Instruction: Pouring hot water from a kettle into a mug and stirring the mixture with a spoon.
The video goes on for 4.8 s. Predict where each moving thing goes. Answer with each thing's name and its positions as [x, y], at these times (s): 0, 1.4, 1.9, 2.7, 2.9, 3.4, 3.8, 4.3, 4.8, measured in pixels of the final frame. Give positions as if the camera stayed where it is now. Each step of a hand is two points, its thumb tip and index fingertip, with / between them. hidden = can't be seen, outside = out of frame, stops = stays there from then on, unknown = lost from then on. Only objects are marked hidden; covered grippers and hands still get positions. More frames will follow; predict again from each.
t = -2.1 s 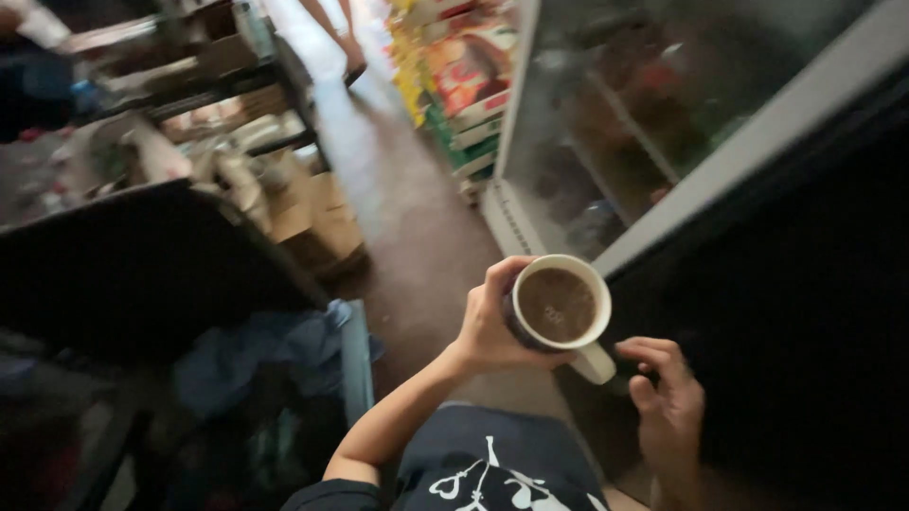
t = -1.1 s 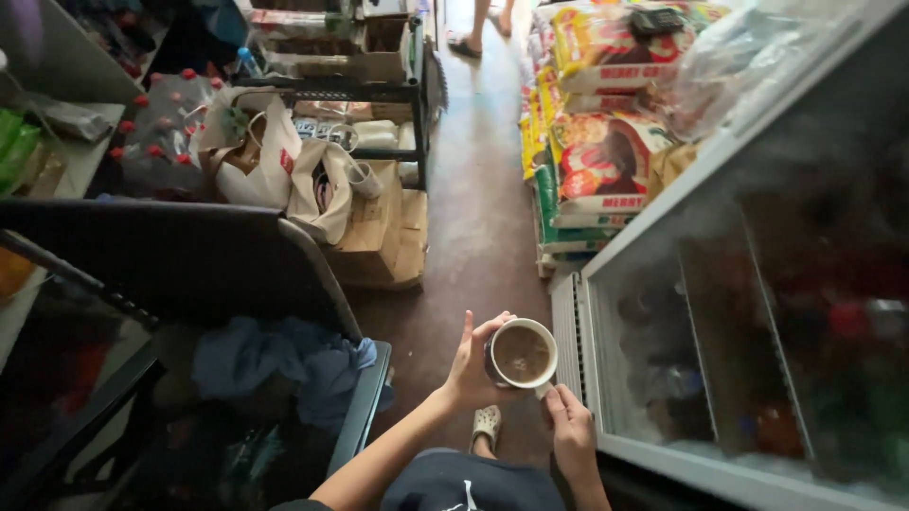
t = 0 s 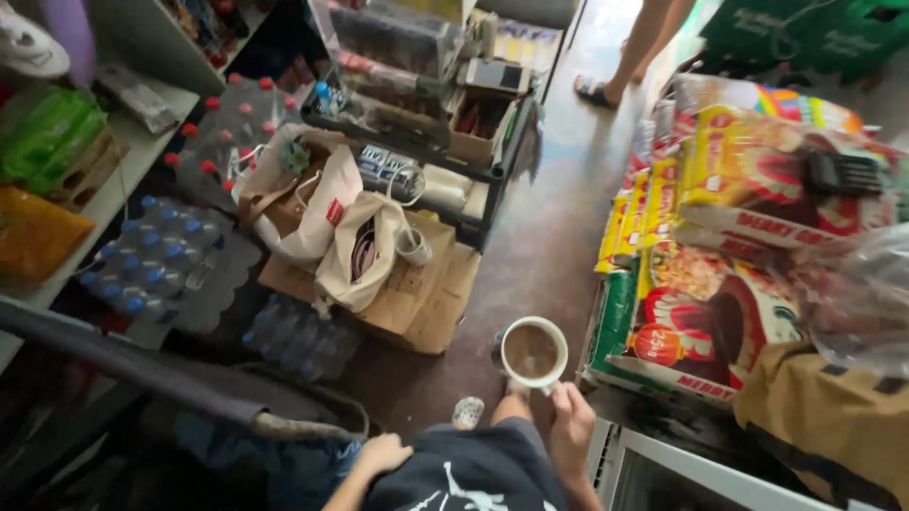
dark mug with cream rim and handle: [531, 352] [437, 258] [410, 280] stops
white plastic fork: [411, 241] [411, 241] [411, 241] [411, 241] [412, 235] [416, 227] [422, 230] [414, 262] [413, 271]
left hand: [419, 449]/[401, 450] [459, 259]/[391, 239] [426, 276]/[378, 282] [425, 273]/[382, 287] stops
right hand: [560, 389]/[560, 417] [468, 262]/[480, 276] [434, 276]/[439, 285] [421, 227]/[425, 224] [402, 231]/[413, 224] [414, 216]/[415, 217] [426, 220]/[424, 221] [417, 249]/[414, 249] [409, 268]/[409, 267]

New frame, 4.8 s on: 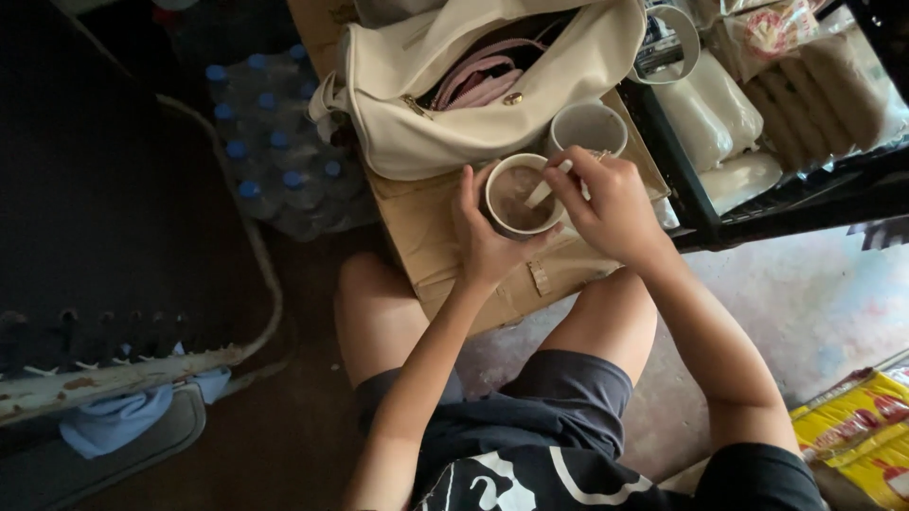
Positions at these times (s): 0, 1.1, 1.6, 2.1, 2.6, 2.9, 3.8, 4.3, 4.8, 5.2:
white plastic fork: [552, 183] [552, 168] [540, 173] [545, 171] [560, 176] [535, 183] [533, 184] [543, 175] [559, 174] [544, 184]

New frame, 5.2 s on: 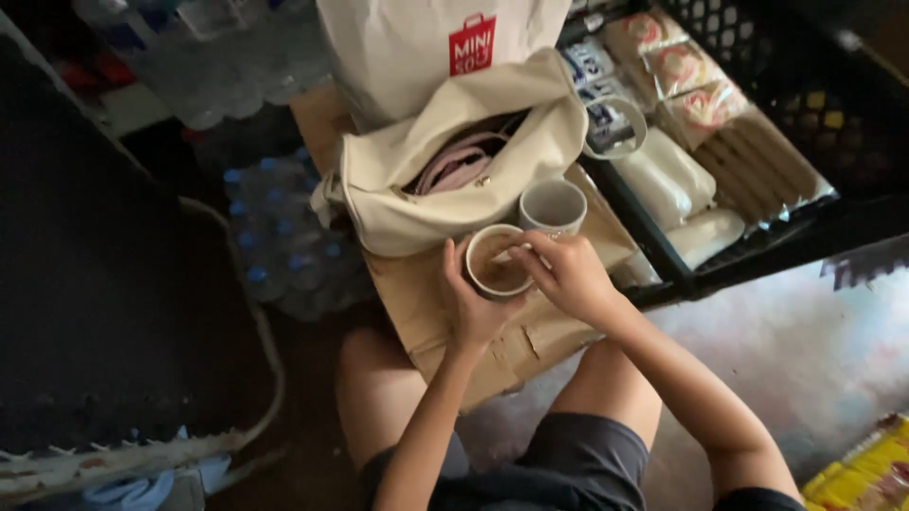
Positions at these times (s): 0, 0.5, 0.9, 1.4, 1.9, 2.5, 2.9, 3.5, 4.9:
white plastic fork: [514, 253] [510, 253] [506, 256] [505, 257] [510, 272] [510, 264] [509, 272] [507, 266] [528, 249]
right hand: [513, 251]/[514, 252] [509, 250]/[521, 258] [506, 255]/[504, 257] [502, 252]/[513, 259] [507, 271]/[509, 274] [510, 274]/[494, 262] [504, 270]/[500, 270] [503, 264]/[497, 262] [527, 248]/[528, 246]

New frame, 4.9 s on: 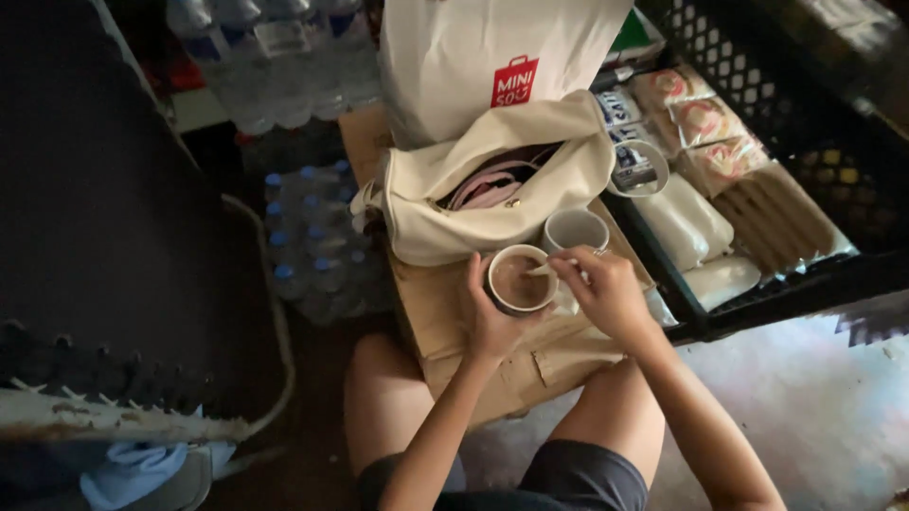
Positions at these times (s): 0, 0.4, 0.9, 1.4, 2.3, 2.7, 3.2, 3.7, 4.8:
white plastic fork: [554, 267] [565, 275] [563, 269] [564, 263] [566, 277] [544, 278] [534, 279] [530, 277] [549, 275]
right hand: [553, 265]/[554, 263] [578, 265]/[578, 274] [565, 262]/[569, 272] [592, 237]/[577, 249] [600, 256]/[586, 265] [537, 273]/[540, 275] [531, 273]/[541, 282] [529, 274]/[533, 273] [545, 273]/[552, 276]

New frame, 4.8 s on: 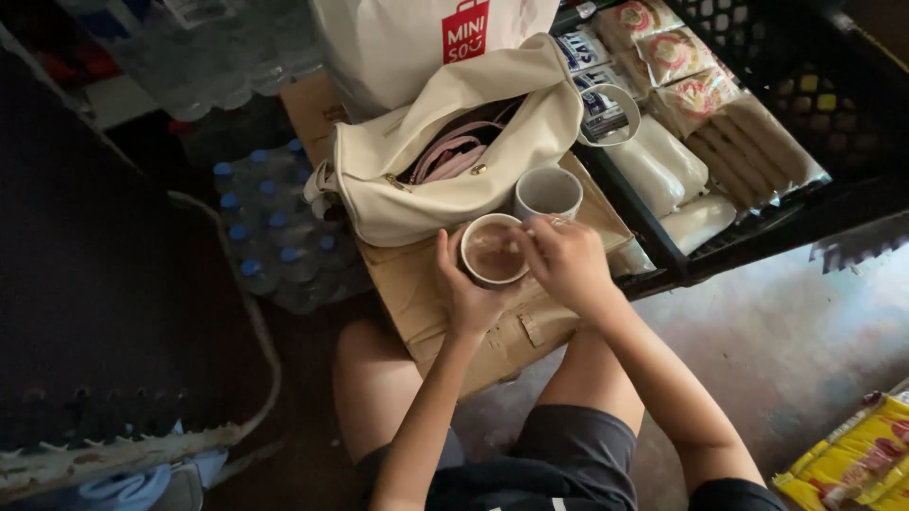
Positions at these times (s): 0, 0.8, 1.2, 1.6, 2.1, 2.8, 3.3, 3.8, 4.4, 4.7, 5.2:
white plastic fork: [520, 238] [517, 237] [515, 250] [510, 251] [510, 250] [525, 231] [528, 238] [526, 248] [514, 259] [524, 233] [530, 241]
right hand: [515, 237]/[523, 239] [519, 241]/[519, 235] [512, 247]/[515, 246] [502, 243]/[507, 244] [502, 248]/[510, 251] [518, 227]/[525, 231] [521, 234]/[528, 235] [516, 239]/[524, 243] [505, 253]/[517, 262] [516, 230]/[522, 231] [524, 232]/[534, 239]

